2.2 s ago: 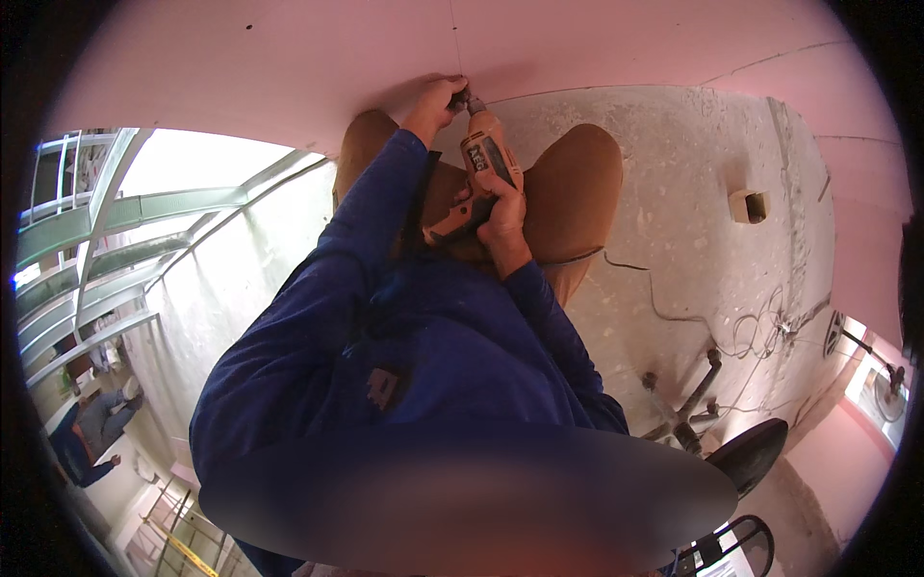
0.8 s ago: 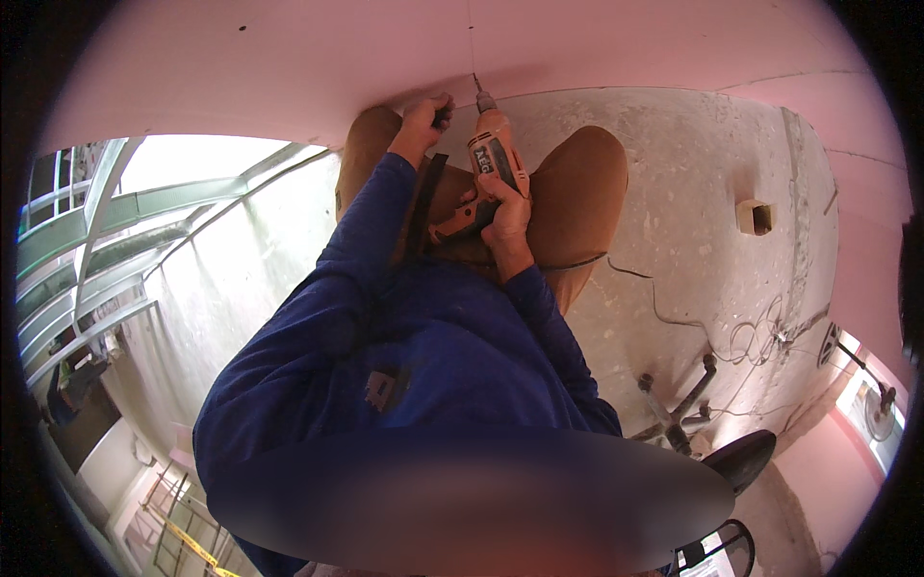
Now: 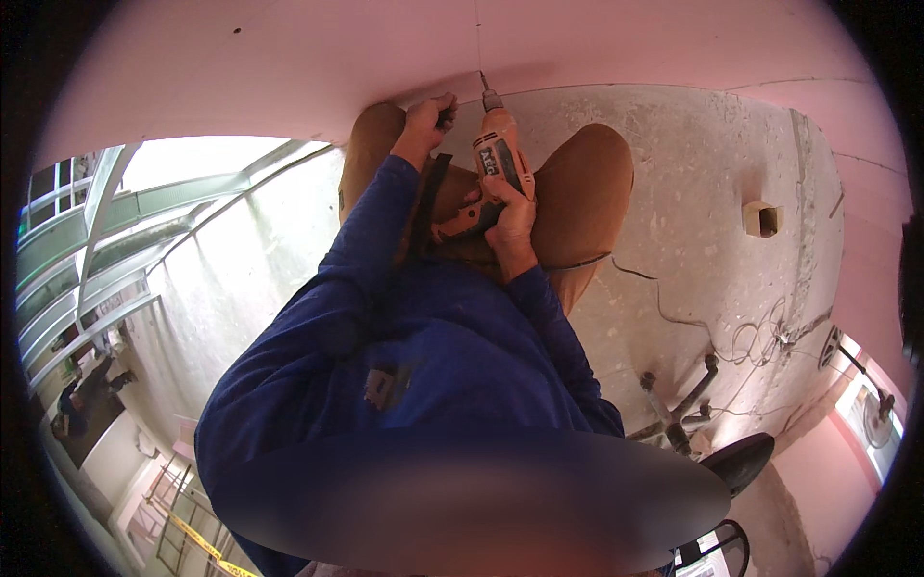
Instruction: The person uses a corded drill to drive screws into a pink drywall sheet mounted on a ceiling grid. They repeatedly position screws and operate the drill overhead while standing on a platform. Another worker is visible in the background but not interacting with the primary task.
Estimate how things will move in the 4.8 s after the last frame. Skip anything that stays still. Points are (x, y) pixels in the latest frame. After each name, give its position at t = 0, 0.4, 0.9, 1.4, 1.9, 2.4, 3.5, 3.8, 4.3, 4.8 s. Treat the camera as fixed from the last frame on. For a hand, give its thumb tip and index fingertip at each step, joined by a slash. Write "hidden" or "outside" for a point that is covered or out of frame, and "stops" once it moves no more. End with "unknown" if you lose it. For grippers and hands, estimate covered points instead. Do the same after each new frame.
orange AEG corded drill: (500, 154) (498, 148) (498, 147) (498, 142) (498, 141) (498, 142) (499, 149) (501, 148) (471, 143) (404, 176)
handful of black screws: (446, 117) (445, 112) (442, 116) (442, 115) (441, 116) (442, 114) (449, 115) (449, 110) (383, 132) (329, 147)
left hand: (449, 93)/(453, 97) (448, 89)/(453, 93) (446, 90)/(450, 95) (444, 88)/(450, 94) (444, 88)/(450, 94) (446, 88)/(449, 94) (455, 91)/(456, 97) (452, 92)/(455, 90) (376, 99)/(387, 103) (314, 128)/(323, 115)
right hand: (489, 179)/(503, 148) (488, 172)/(502, 141) (487, 169)/(502, 140) (484, 163)/(496, 137) (485, 162)/(499, 136) (488, 162)/(500, 136) (497, 172)/(506, 142) (506, 174)/(508, 137) (482, 185)/(470, 150) (424, 221)/(419, 155)

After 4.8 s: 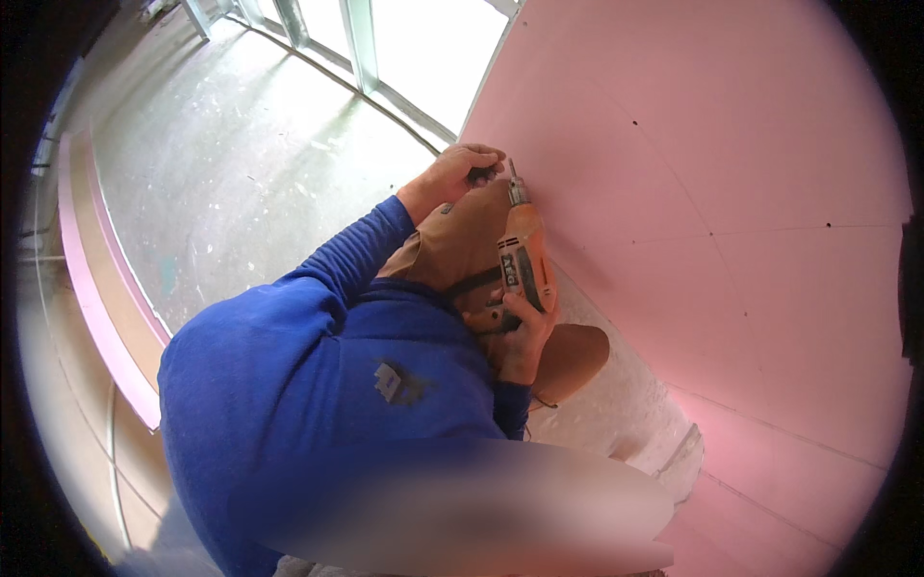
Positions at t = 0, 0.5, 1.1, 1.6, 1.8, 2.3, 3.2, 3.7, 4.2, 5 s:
orange AEG corded drill: (524, 260) (511, 269) (511, 277) (521, 284) (537, 288) (585, 331) (601, 330) (604, 315) (626, 329) (609, 342)
handful of black screws: (479, 175) (463, 176) (444, 174) (463, 168) (485, 179) (438, 99) (443, 73) (477, 90) (580, 118) (580, 127)
black drywall screw: (500, 160) (484, 167) (464, 176) (485, 151) (524, 158) (615, 196) (619, 179) (620, 159) (684, 182) (695, 175)
left hand: (493, 155)/(503, 157) (482, 159)/(487, 164) (466, 168)/(460, 170) (490, 152)/(494, 158) (509, 155)/(514, 167) (457, 73)/(476, 62) (470, 51)/(469, 45) (519, 75)/(507, 45) (623, 109)/(621, 108) (613, 121)/(614, 123)
right hand: (512, 296)/(535, 258) (492, 305)/(511, 273) (497, 316)/(521, 268) (498, 329)/(530, 280) (511, 334)/(541, 287) (562, 372)/(591, 318) (583, 375)/(608, 312) (591, 360)/(606, 298) (609, 373)/(625, 323) (569, 403)/(602, 341)

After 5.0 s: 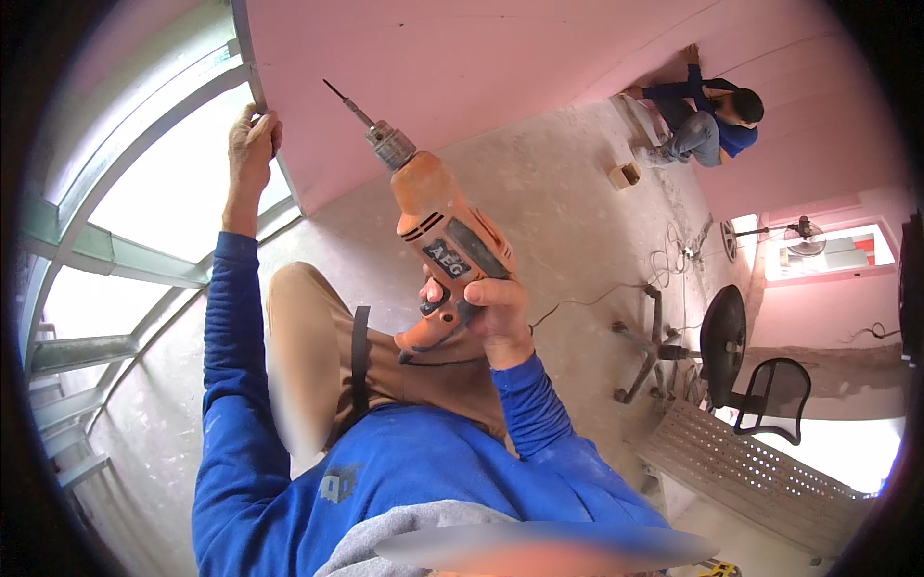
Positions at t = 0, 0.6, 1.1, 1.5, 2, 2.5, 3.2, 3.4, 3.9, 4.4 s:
orange AEG corded drill: (445, 231) (438, 212) (433, 214) (432, 219) (427, 224) (421, 226) (371, 233) stops
handful of black screws: (270, 144) (262, 149) (257, 151) (240, 161) (227, 166) (246, 153) (264, 145) (267, 147) stops
black drywall screw: (332, 88) (326, 92) (327, 98) (331, 104) (327, 111) (330, 114) (306, 146) (307, 153) stops
left hand: (273, 112)/(277, 107) (263, 115)/(266, 110) (259, 120)/(263, 113) (241, 129)/(248, 118) (220, 139)/(232, 130) (252, 118)/(259, 115) (270, 110)/(276, 109) (270, 109)/(277, 121) (275, 109)/(284, 114) (278, 109)/(285, 110)
right hand: (473, 293)/(445, 229) (467, 262)/(444, 203) (462, 263)/(438, 194) (459, 270)/(439, 201) (456, 269)/(437, 204) (446, 276)/(426, 215) (378, 273)/(371, 237) (374, 274)/(370, 243) (371, 272)/(369, 242) (373, 270)/(369, 234)

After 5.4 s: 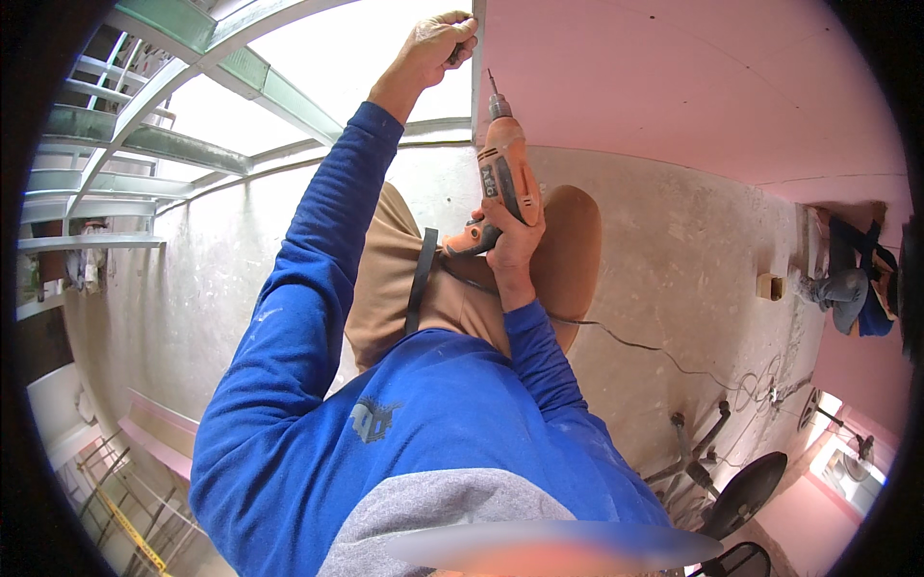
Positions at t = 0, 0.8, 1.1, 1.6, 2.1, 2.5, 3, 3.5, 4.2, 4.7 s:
handful of black screws: (456, 53) (457, 55) (458, 54) (461, 53) (460, 52) (461, 52) (460, 54) (458, 54) (457, 55) (443, 133)
left hand: (477, 20)/(483, 25) (478, 21)/(485, 26) (478, 21)/(485, 26) (478, 21)/(483, 25) (475, 20)/(479, 21) (476, 22)/(481, 23) (478, 20)/(482, 22) (475, 20)/(480, 22) (476, 22)/(480, 22) (456, 106)/(460, 110)
right hand: (485, 202)/(511, 172) (478, 202)/(510, 172) (477, 200)/(510, 169) (475, 191)/(507, 159) (491, 186)/(499, 162) (484, 186)/(503, 155) (477, 186)/(508, 154) (477, 185)/(509, 152) (481, 190)/(510, 157) (503, 194)/(518, 176)

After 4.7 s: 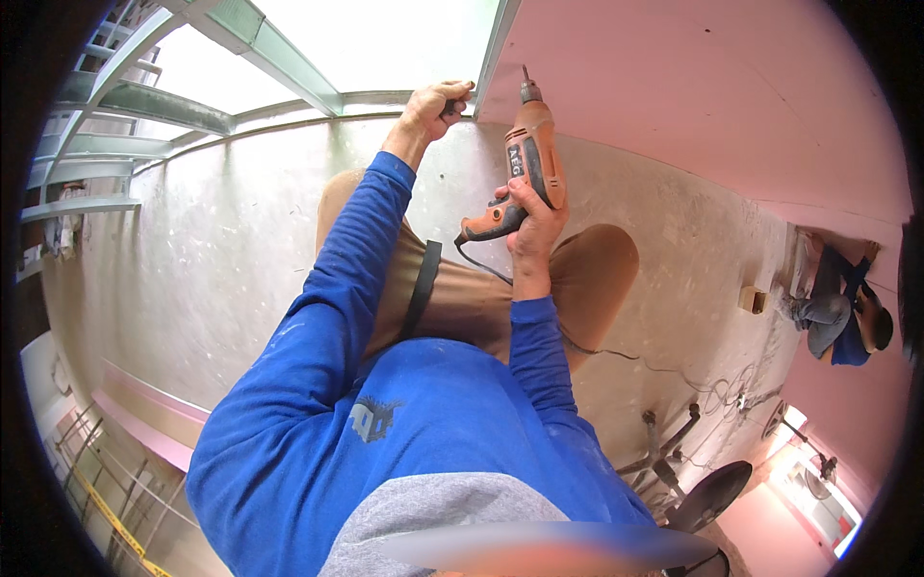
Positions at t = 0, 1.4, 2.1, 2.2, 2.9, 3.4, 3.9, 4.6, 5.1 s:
orange AEG corded drill: (533, 156) (510, 180) stops
handful of black screws: (450, 107) (456, 110) (474, 114) (479, 118) (486, 115) stops
black drywall screw: (472, 91) (469, 94) (483, 100) (488, 101) (500, 100) stops
left hand: (468, 80)/(472, 85) (472, 94)/(479, 93) (488, 97)/(493, 97) (489, 98)/(492, 98) (500, 93)/(503, 101) (499, 95)/(504, 99) stops
right hand: (513, 184)/(531, 166) (504, 215)/(508, 191) (503, 213)/(507, 186) (502, 213)/(505, 190) (502, 204)/(508, 184) (498, 205)/(506, 184) (501, 203)/(505, 184) (500, 204)/(506, 183) (503, 205)/(501, 191)

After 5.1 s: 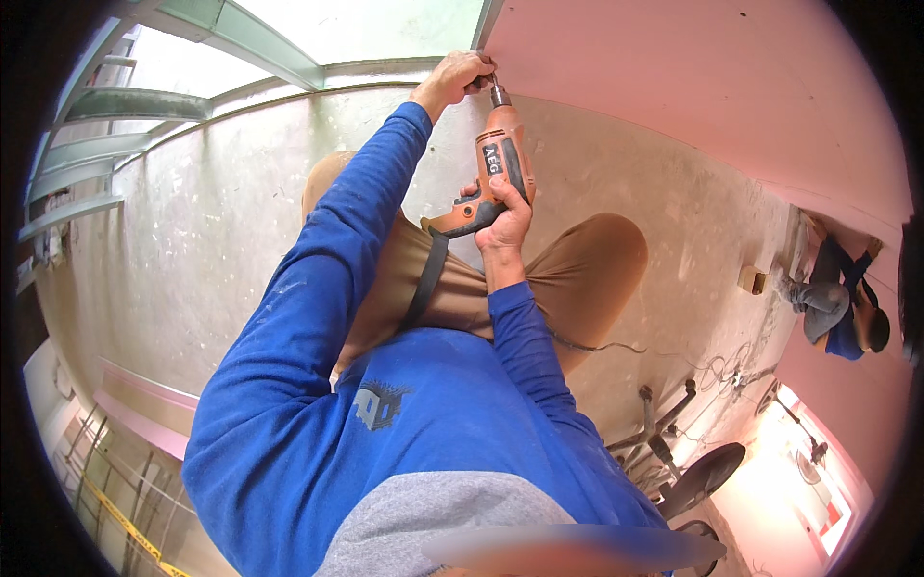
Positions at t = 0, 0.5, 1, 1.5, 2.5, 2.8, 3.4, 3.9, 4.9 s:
left hand: (492, 69)/(498, 71) (483, 82)/(494, 74) (493, 62)/(497, 66) (492, 63)/(496, 64) (487, 57)/(487, 66) (490, 33)/(485, 23) (499, 33)/(499, 27) stops
right hand: (496, 183)/(494, 166) (493, 183)/(501, 156) (493, 182)/(497, 157) (491, 182)/(497, 157) (490, 180)/(502, 153) (491, 177)/(498, 155) (489, 176)/(493, 157) (488, 176)/(500, 150) (483, 175)/(503, 145)

